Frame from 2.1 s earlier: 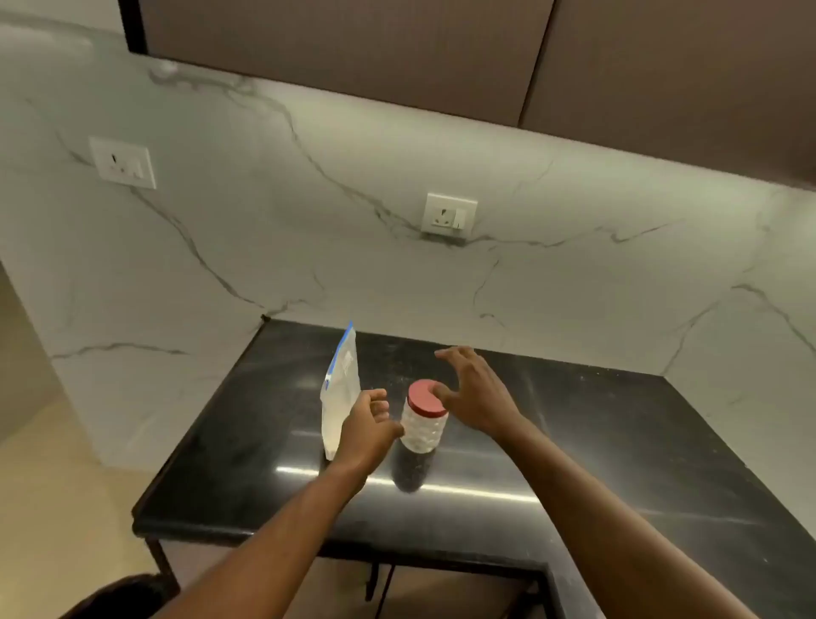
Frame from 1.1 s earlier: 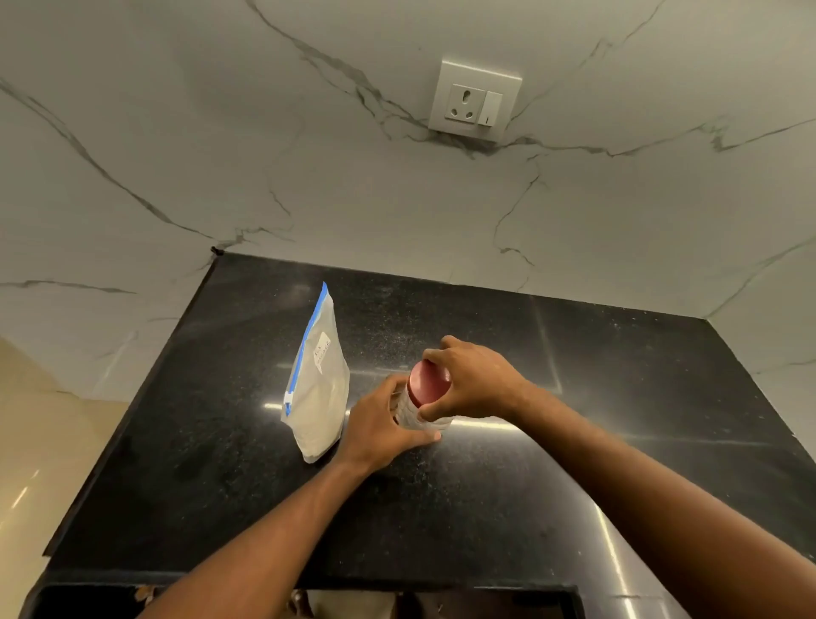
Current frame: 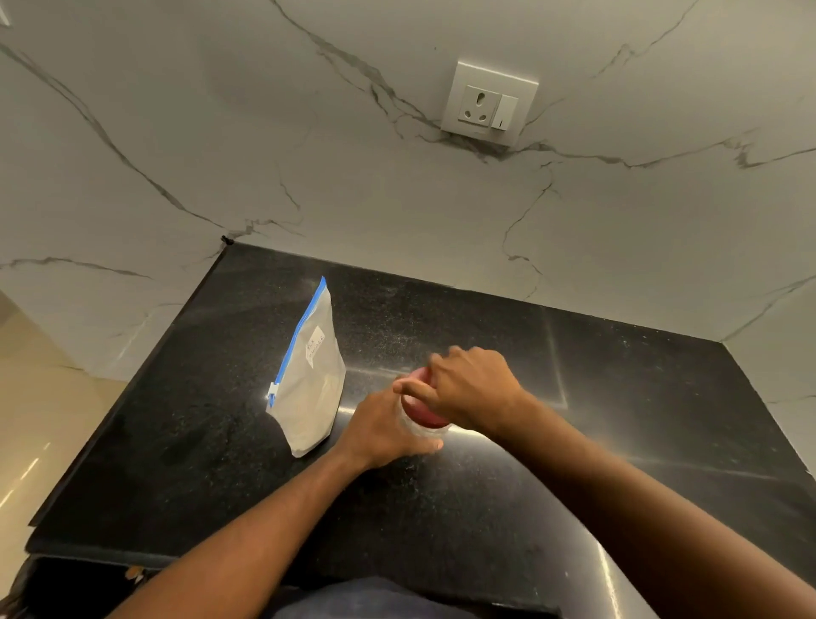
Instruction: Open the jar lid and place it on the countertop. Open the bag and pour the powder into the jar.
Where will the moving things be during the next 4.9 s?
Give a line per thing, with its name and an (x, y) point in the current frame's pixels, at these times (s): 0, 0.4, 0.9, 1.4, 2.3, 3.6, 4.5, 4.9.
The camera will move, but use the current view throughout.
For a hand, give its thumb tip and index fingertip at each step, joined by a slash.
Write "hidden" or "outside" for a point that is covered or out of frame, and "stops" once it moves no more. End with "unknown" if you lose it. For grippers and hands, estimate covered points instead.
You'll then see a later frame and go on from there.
red jar lid: (425, 400) (427, 404) (426, 401) (446, 392) (499, 425) (493, 429) stops
translucent plastic bag with blue zipper: (309, 374) (309, 374) (309, 374) (309, 374) (309, 374) (306, 391) (308, 380) (310, 388)
left hand: (446, 440)/(429, 390) (443, 443)/(431, 402) (446, 442)/(423, 382) (450, 440)/(430, 378) (454, 437)/(411, 354) (267, 404)/(252, 391) (260, 332)/(268, 333) (289, 340)/(294, 337)
right hand: (398, 389)/(436, 371) (419, 421)/(399, 409) (434, 429)/(394, 377) (461, 417)/(410, 388) (485, 433)/(496, 434) (295, 351)/(275, 344) (317, 306)/(323, 319) (307, 310)/(307, 333)

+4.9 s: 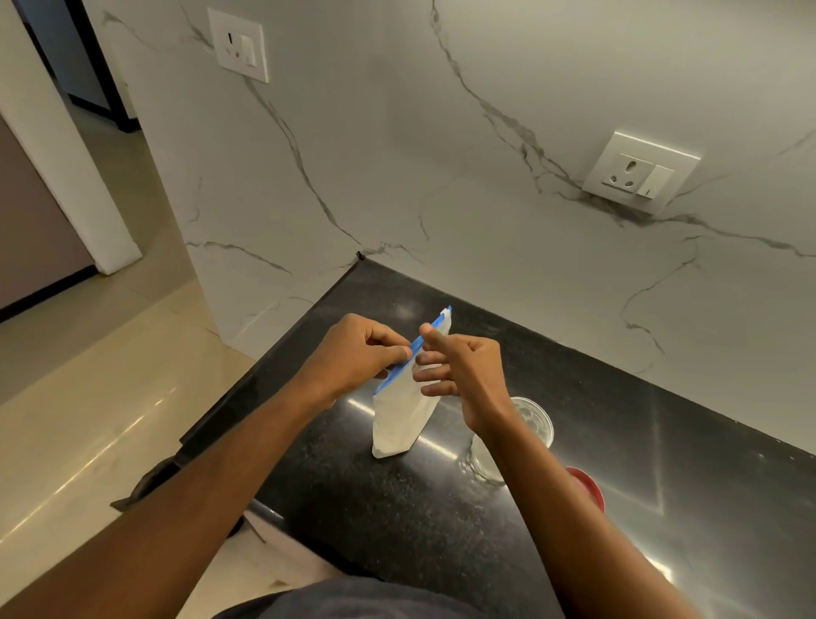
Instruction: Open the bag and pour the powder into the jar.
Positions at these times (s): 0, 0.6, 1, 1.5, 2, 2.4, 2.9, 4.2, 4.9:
translucent plastic bag with blue zipper: (405, 398) (407, 404) (413, 391) (542, 288) (659, 376) (659, 416) (643, 425) (623, 402) (621, 398)
left hand: (406, 349)/(410, 348) (459, 331)/(433, 361) (445, 320)/(436, 340) (617, 207)/(601, 228) (742, 309)/(732, 317) (664, 334)/(664, 348) (571, 376)/(578, 364) (534, 380)/(534, 365) (532, 384)/(533, 366)
right hand: (428, 327)/(421, 347) (446, 350)/(441, 358) (444, 353)/(437, 354) (617, 331)/(588, 339) (737, 437)/(697, 440) (803, 473)/(778, 472) (798, 432)/(782, 436) (757, 364)/(750, 371) (749, 352)/(746, 362)

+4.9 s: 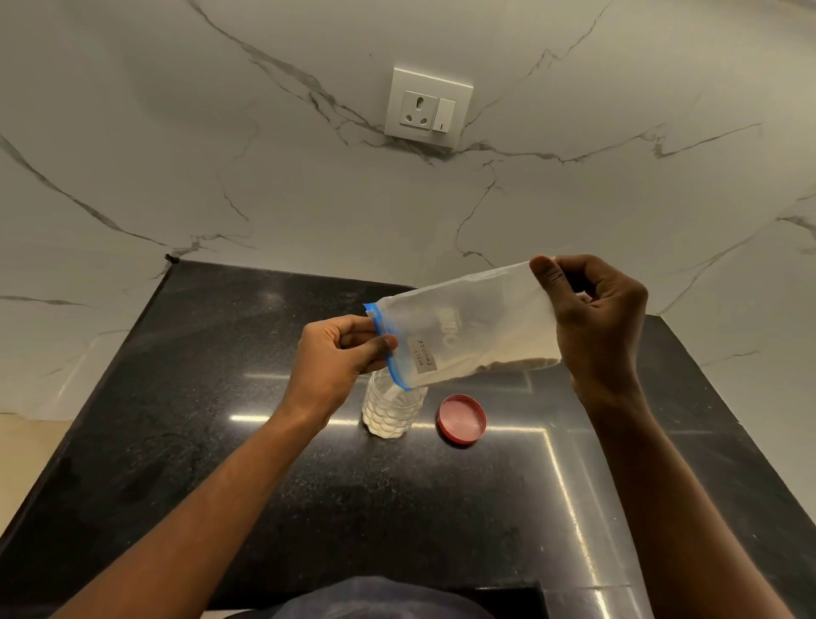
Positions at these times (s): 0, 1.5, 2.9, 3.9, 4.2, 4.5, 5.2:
translucent plastic bag with blue zipper: (468, 325) (469, 324) (467, 350) (463, 330) stops
left hand: (390, 343)/(387, 325) (391, 349)/(388, 329) (516, 307)/(512, 306) (389, 365)/(393, 356) stops
right hand: (541, 258)/(541, 266) (537, 246)/(538, 257) (508, 371)/(507, 339) (516, 339)/(513, 345) (520, 337)/(519, 340) (522, 333)/(522, 335) (519, 332)/(519, 332)

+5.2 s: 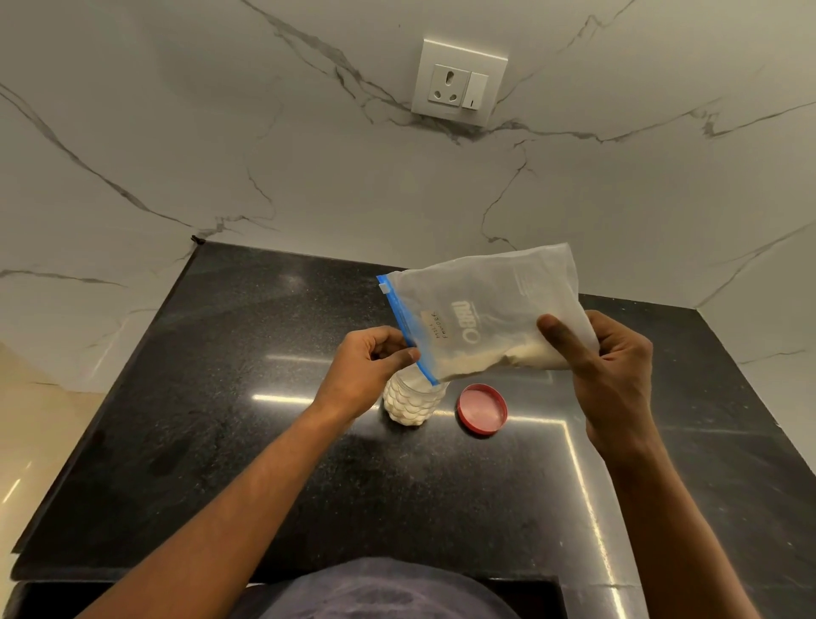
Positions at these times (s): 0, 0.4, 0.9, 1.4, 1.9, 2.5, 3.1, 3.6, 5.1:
translucent plastic bag with blue zipper: (487, 314) (487, 313) (489, 309) (487, 308) (484, 310) (485, 308) (480, 309) (471, 310) (451, 313)
left hand: (413, 353)/(416, 344) (411, 352)/(415, 343) (414, 350)/(417, 341) (412, 352)/(416, 342) (413, 352)/(416, 344) (413, 352)/(417, 343) (410, 356)/(413, 348) (406, 359)/(409, 352) (395, 365)/(399, 353)
right hand: (550, 323)/(550, 324) (546, 322)/(548, 321) (552, 318)/(551, 322) (552, 316)/(552, 316) (549, 316)/(549, 315) (551, 313)/(550, 311) (541, 311)/(543, 309) (525, 347)/(535, 303) (527, 328)/(521, 314)

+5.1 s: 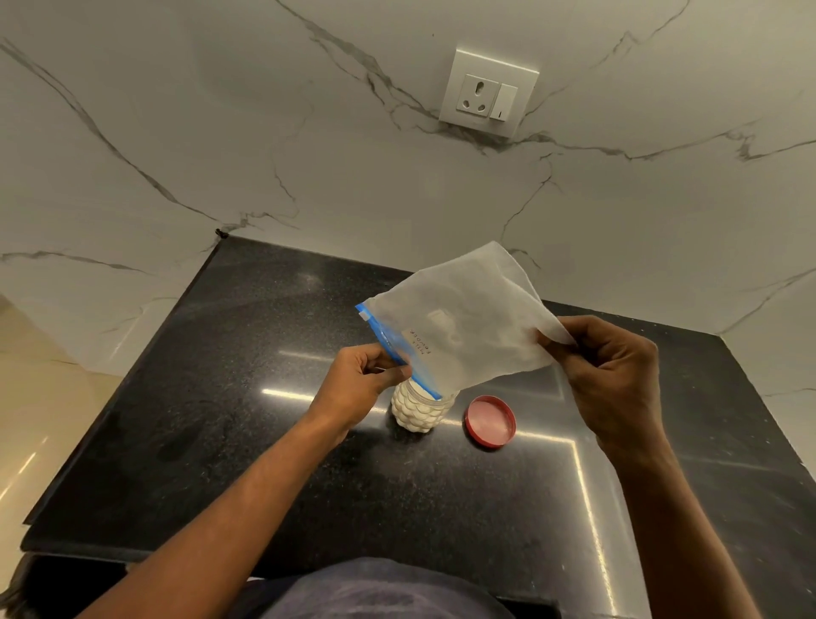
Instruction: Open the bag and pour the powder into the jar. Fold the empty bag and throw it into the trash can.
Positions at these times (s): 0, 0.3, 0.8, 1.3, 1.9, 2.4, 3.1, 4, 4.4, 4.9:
translucent plastic bag with blue zipper: (465, 322) (464, 319) (466, 325) (459, 336) (470, 330) (463, 335) (476, 331) (489, 365) (465, 366) (483, 364)
left hand: (406, 370)/(410, 358) (408, 371)/(410, 359) (407, 371)/(411, 358) (406, 370)/(410, 357) (409, 370)/(411, 356) (410, 370)/(413, 358) (415, 365)/(420, 352) (465, 297)/(472, 290) (530, 288)/(519, 271) (501, 276)/(499, 281)
right hand: (542, 342)/(537, 328) (539, 342)/(534, 329) (550, 334)/(542, 310) (543, 337)/(543, 321) (510, 347)/(535, 289) (531, 323)/(522, 306) (558, 317)/(550, 298) (573, 278)/(571, 264) (541, 296)/(534, 286) (568, 288)/(564, 284)

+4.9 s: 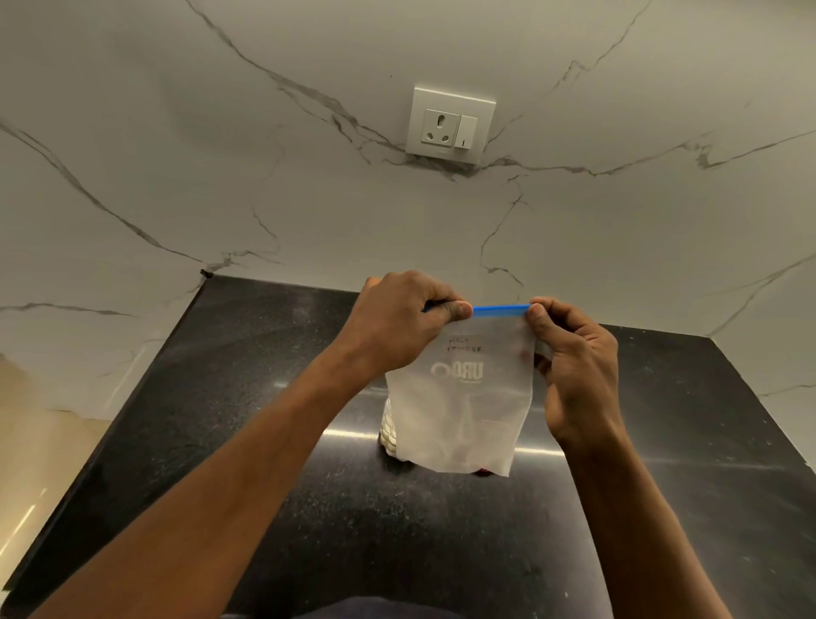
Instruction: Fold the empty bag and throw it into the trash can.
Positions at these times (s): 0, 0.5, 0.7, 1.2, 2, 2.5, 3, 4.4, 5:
translucent plastic bag with blue zipper: (459, 391) (472, 386) (472, 379) (435, 353) (442, 345) (450, 347) (415, 356) (423, 374) (420, 373)
left hand: (468, 302)/(468, 306) (421, 299)/(426, 304) (422, 297)/(421, 277) (403, 334)/(409, 323) (417, 359)/(411, 318) (422, 341)/(423, 331) (404, 329)/(423, 329) (394, 375)/(423, 356) (402, 384)/(405, 361)
right hand: (536, 309)/(531, 305) (553, 307)/(546, 302) (552, 303)/(546, 297) (482, 354)/(473, 338) (492, 372)/(480, 363) (446, 342)/(450, 324) (414, 359)/(440, 309) (451, 377)/(438, 373) (457, 377)/(431, 375)

